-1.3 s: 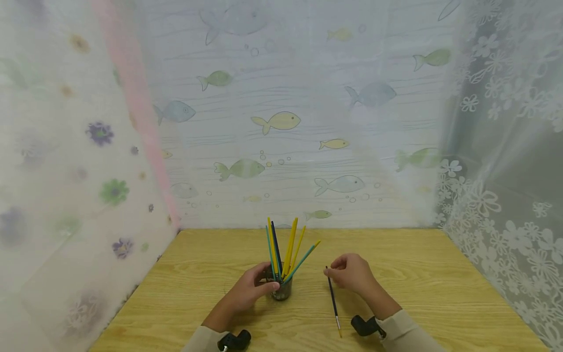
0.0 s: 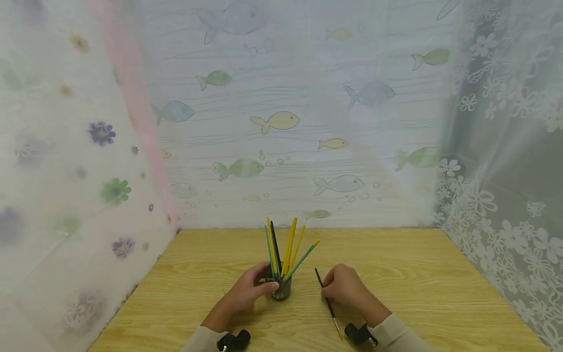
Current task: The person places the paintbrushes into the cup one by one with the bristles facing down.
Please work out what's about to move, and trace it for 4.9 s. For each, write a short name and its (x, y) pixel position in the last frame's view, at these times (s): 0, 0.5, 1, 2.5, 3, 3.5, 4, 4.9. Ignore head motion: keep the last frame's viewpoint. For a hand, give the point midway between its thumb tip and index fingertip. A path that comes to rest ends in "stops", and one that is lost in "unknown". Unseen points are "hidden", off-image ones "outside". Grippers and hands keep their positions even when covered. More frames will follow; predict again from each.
thin black paintbrush: (327, 301) (325, 295) (324, 279) (326, 258) (324, 251) (318, 249) (306, 261) (302, 268)
right hand: (320, 291) (317, 284) (319, 269) (325, 250) (324, 244) (319, 246) (305, 259) (299, 269)

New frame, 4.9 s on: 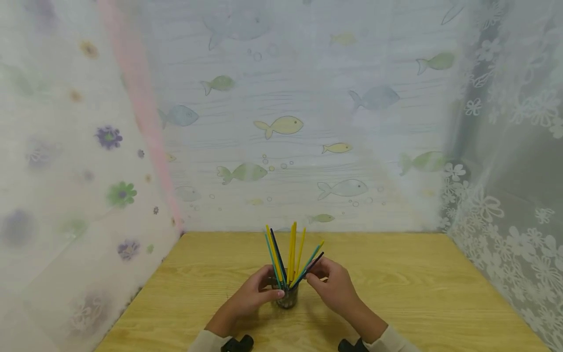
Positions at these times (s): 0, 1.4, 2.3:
left hand: (281, 279) (242, 269) (223, 253)
right hand: (303, 273) (357, 260) (380, 253)

